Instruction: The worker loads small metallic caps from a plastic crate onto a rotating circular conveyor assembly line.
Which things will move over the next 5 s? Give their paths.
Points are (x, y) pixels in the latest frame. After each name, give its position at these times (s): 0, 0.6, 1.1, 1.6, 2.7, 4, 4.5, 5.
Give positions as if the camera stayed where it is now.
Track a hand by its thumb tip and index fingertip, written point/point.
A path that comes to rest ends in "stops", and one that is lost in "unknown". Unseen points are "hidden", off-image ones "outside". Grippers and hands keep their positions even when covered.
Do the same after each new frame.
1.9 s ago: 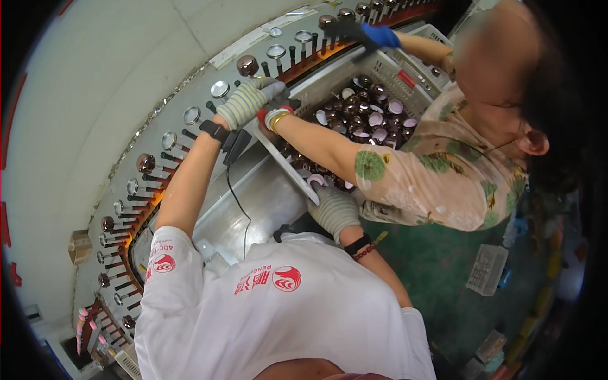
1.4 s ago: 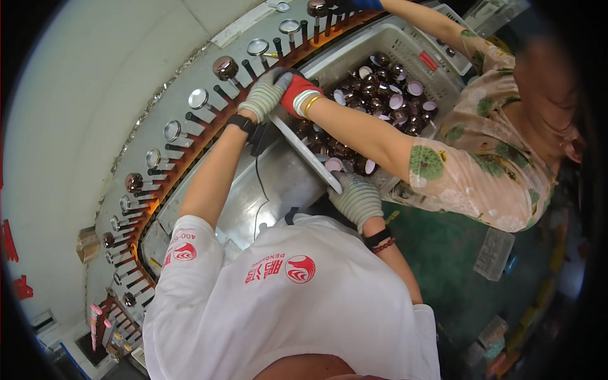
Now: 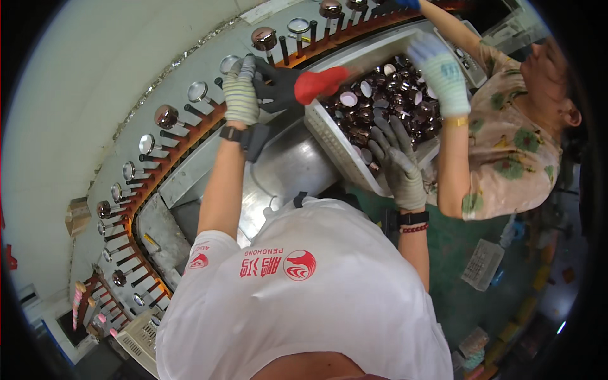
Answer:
red and black work glove: (296, 85) (288, 94) (336, 117) (347, 82) (364, 52) (391, 44) (385, 34) hidden
left hand: (247, 60)/(253, 59) (203, 70)/(223, 55) (279, 98)/(270, 88) (363, 107)/(353, 110) (374, 59)/(382, 50) (409, 37)/(414, 41) (387, 4)/(406, 25) (388, 1)/(417, 19)
right hand: (394, 151)/(388, 117) (373, 104)/(334, 74) (347, 100)/(338, 92) (363, 84)/(354, 74) (361, 97)/(370, 101) (376, 96)/(387, 105) (384, 88)/(393, 101) (414, 58)/(418, 48)

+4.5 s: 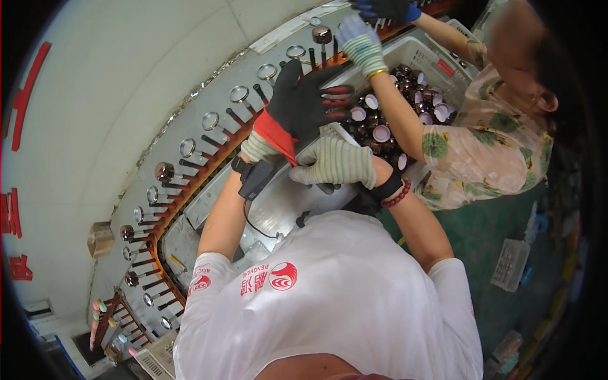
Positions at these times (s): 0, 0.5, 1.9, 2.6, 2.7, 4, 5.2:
white plastic crate of metallic caps: (394, 114) (394, 114) (394, 114) (394, 114) (394, 114) (397, 98) (399, 100)
left hand: (300, 63)/(340, 74) (297, 61)/(342, 68) (316, 110)/(319, 93) (365, 106)/(367, 91) (365, 101)/(368, 85) (316, 52)/(304, 53) (387, 7)/outside
right hand: (292, 176)/(313, 182) (343, 121)/(355, 102) (297, 148)/(309, 150) (352, 137)/(355, 142) (347, 131)/(353, 139) (388, 149)/(387, 143) (388, 146)/(388, 139)

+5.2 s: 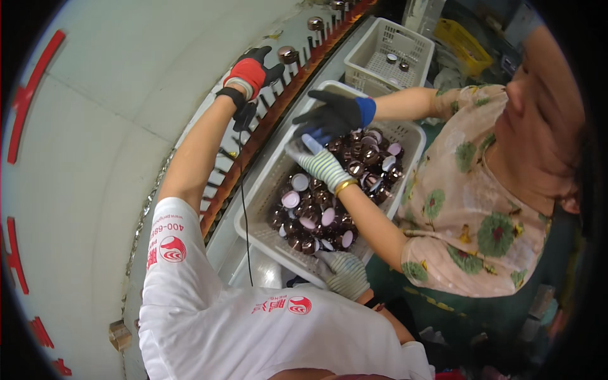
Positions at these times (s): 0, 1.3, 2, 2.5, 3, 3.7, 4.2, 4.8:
blue and black work glove: hidden hidden (351, 179) (351, 179) (344, 189) (315, 226) (308, 236) (300, 268)
shiny bronze cap: (288, 54) (273, 61) hidden hidden hidden hidden hidden hidden
left hand: (281, 68)/(268, 46) (289, 63)/(265, 42) (324, 161)/(329, 139) (334, 127)/(339, 113) (330, 180)/(333, 169) (304, 218)/(307, 197) (308, 199)/(306, 194) (300, 225)/(298, 233)
right hand: (320, 265)/(320, 256) (326, 267)/(324, 253) (326, 260)/(323, 251) (324, 261)/(322, 249) (348, 237)/(354, 211) (334, 220)/(333, 211) (330, 234)/(329, 222) (304, 237)/(310, 232)

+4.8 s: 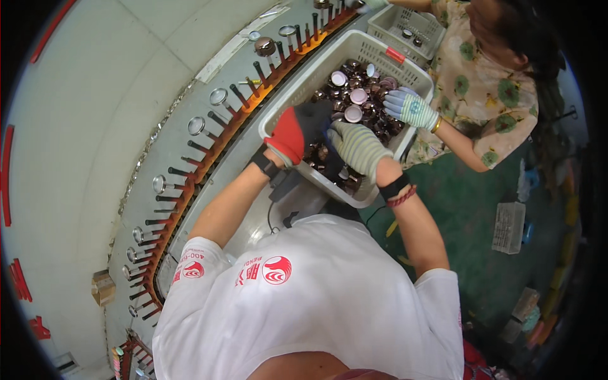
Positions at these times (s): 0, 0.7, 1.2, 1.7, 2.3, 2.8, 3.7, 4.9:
white plastic crate of metallic caps: (347, 116) (347, 116) (347, 116) (347, 116) (347, 116) (347, 116) (360, 101) (353, 104)
blue and black work glove: (333, 147) (344, 96) (343, 94) (333, 106) (318, 97) hidden hidden hidden
left hand: (332, 108)/(326, 125) (361, 133)/(346, 144) (358, 148)/(339, 156) (363, 142)/(344, 146) (368, 151)/(346, 161) (324, 81)/(320, 79) (346, 105)/(348, 78) (332, 36)/(338, 32)
right hand: (332, 130)/(336, 129) (333, 101)/(326, 74) (330, 99)/(318, 73) (319, 114)/(310, 95) (295, 98)/(288, 78) (360, 108)/(356, 103) (385, 116)/(384, 108) (379, 128)/(377, 117)

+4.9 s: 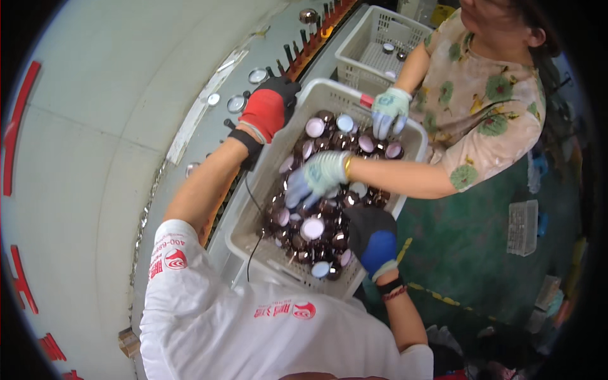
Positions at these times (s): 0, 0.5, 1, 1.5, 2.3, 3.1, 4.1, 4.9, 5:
white plastic crate of metallic caps: (325, 190) (322, 192) (332, 169) (324, 183) (322, 202) (331, 184) (321, 186) (328, 187) (329, 189)
shiny bronze cap: (308, 16) (308, 16) (280, 34) hidden hidden hidden hidden hidden hidden
shiny bronze cap: hidden hidden hidden hidden hidden outside (296, 19) hidden hidden
left hand: (290, 101)/(298, 93) (302, 111)/(299, 98) (291, 43)/(268, 22) (271, 71)/(266, 69) (278, 191)/(278, 171) (254, 208)/(246, 201) (250, 217)/(246, 211) (250, 208)/(241, 199) (251, 208)/(241, 199)
right hand: (353, 225)/(350, 212) (355, 220)/(351, 210) (353, 221)/(349, 205) (354, 218)/(350, 207) (347, 217)/(345, 191) (249, 220)/(236, 168) (293, 26)/(290, 7) (329, 186)/(313, 153) (331, 195)/(314, 160)

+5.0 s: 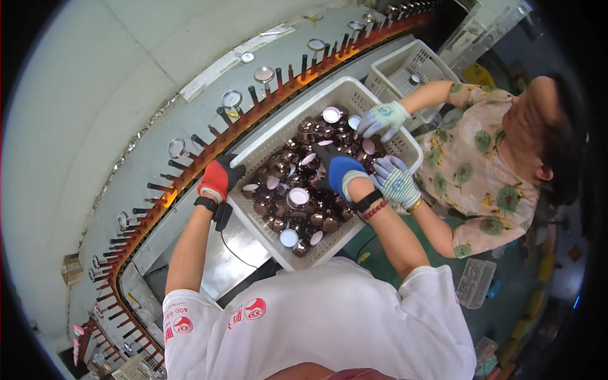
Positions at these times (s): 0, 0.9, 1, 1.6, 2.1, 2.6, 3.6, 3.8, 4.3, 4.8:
white plastic crate of metallic caps: (318, 176) (313, 171) (315, 168) (310, 169) (319, 170) (306, 193) (231, 259) (222, 262) (222, 263) (211, 256)
shiny bronze cap: hidden (361, 15) (361, 15) (342, 24) hidden hidden hidden hidden hidden hidden
shiny bronze cap: hidden hidden hidden hidden hidden hidden hidden (281, 55) (281, 55) (219, 91)
left hand: (242, 168)/(235, 158) (240, 170)/(234, 160) (241, 170)/(235, 161) (240, 174)/(237, 165) (239, 175)/(235, 166) (231, 187)/(227, 176) (160, 284)/(144, 272) (183, 322)/(177, 319) (199, 333)/(195, 333) (171, 312)/(165, 308)
right hand: (320, 180)/(316, 145) (314, 69)/(325, 44) (328, 55)/(340, 30) (338, 29)/(339, 20) (326, 117)/(316, 99) (333, 166)/(325, 148) (307, 168)/(313, 147) (280, 61)/(286, 43) (243, 59)/(240, 56) (208, 107)/(211, 106)

